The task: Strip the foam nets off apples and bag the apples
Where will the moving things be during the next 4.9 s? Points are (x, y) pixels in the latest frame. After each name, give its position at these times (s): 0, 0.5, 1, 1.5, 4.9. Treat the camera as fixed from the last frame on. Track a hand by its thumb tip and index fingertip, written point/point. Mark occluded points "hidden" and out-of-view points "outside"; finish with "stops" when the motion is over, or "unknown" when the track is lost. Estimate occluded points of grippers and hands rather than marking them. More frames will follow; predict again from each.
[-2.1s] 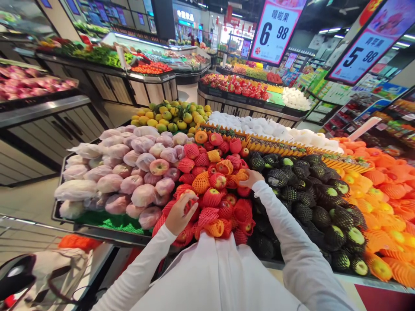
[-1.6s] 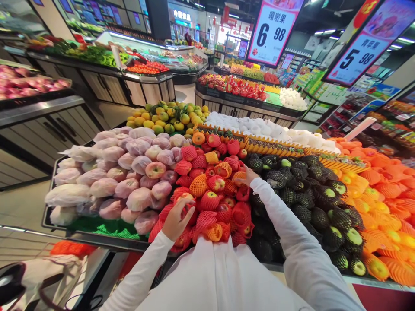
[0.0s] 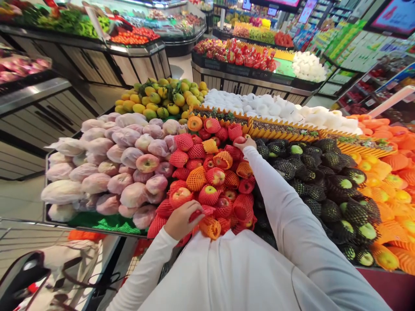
red foam net: (204, 212) (204, 200) (228, 253) (225, 245) (213, 227)
red apple: (239, 142) (246, 206) (229, 221) (231, 227) (221, 225)
left hand: (204, 214)/(203, 214) (191, 217)/(189, 213) (211, 259)/(211, 245) (215, 236)/(221, 219) (205, 215)/(219, 220)
right hand: (235, 145)/(245, 141) (253, 198)/(237, 193) (224, 236)/(227, 210) (221, 256)/(229, 217) (231, 230)/(229, 213)

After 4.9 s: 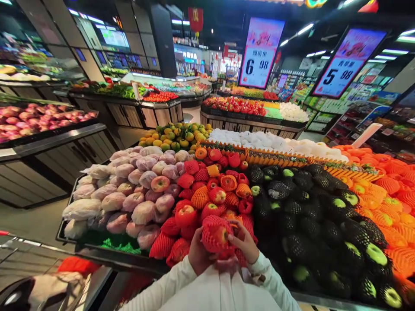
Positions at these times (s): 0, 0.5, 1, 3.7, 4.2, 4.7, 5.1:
red foam net: (213, 234) (220, 230) (224, 246) (222, 228) (230, 181) (234, 158) (234, 160)
red apple: (220, 236) (225, 245) (225, 245) (223, 228) (231, 181) (234, 158) (234, 160)
left hand: (206, 227)/(218, 233) (214, 230)/(221, 234) (214, 228)/(221, 228) unknown
right hand: (229, 237)/(227, 225) (234, 222)/(234, 227) (226, 273)/(221, 227) (217, 247)/(229, 211) unknown

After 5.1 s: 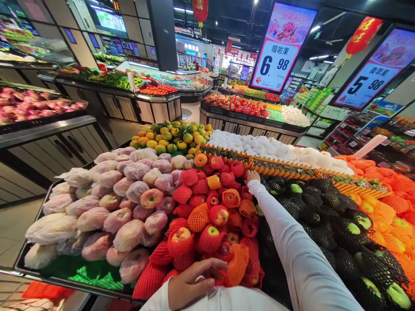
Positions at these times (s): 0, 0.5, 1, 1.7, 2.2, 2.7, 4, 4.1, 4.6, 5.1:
orange foam net: (237, 263) (237, 262) (209, 239) (226, 263) (244, 260) (254, 255) (244, 252) (246, 260) (236, 253) (244, 267)
red apple: hidden (247, 174) (247, 225) (244, 248) (252, 255) (253, 246) (254, 264) (257, 275) (245, 273) (256, 292)
left hand: (216, 282)/(227, 268) (228, 300)/(238, 277) (204, 248)/(202, 238) (217, 262)/(219, 259) (243, 278)/(240, 248) (244, 234)/(250, 242) (241, 240)/(248, 240) (245, 259)/(247, 246) (227, 243)/(234, 239) (241, 273)/(245, 249)
right hand: (244, 178)/(247, 173) (245, 178)/(249, 173) (245, 233)/(242, 212) (241, 246)/(237, 235) (258, 260)/(257, 260) (270, 259)/(267, 257) (263, 252)/(260, 247) (264, 259)/(261, 242) (258, 266)/(253, 253) (270, 269)/(253, 249)

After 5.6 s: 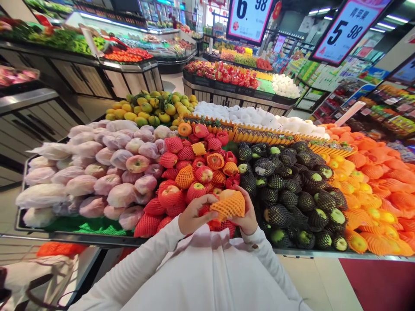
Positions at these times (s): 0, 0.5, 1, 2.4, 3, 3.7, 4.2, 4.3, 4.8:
orange foam net: (228, 205) (223, 213) (225, 204) (212, 196) (227, 162) (230, 151) (232, 146) stops
red apple: (228, 205) (223, 213) (231, 210) (212, 197) (229, 161) (231, 151) (232, 146) stops
left hand: (217, 214)/(216, 210) (213, 210)/(209, 192) (215, 214)/(217, 204) (205, 203)/(199, 202) (202, 197)/(204, 189) (183, 192)/(187, 190) (184, 192)/(188, 190) (184, 191)/(188, 190) (181, 189)/(183, 188)
right hand: (227, 218)/(236, 188) (222, 235)/(231, 195) (233, 216)/(232, 193) (216, 203)/(218, 187) (226, 158)/(230, 158) (222, 140)/(226, 138) unknown

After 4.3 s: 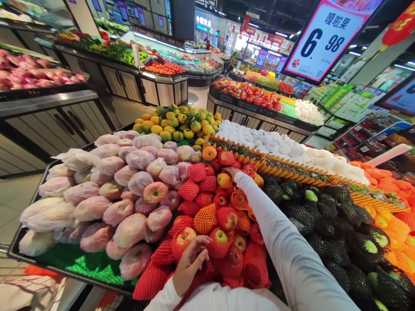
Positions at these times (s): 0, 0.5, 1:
red apple: hidden (230, 169) (294, 214)
left hand: (206, 249)/(209, 243) (204, 251)/(206, 245) (224, 292)/(230, 286)
right hand: (222, 173)/(222, 170) (227, 171)/(227, 165) (295, 224)/(293, 204)

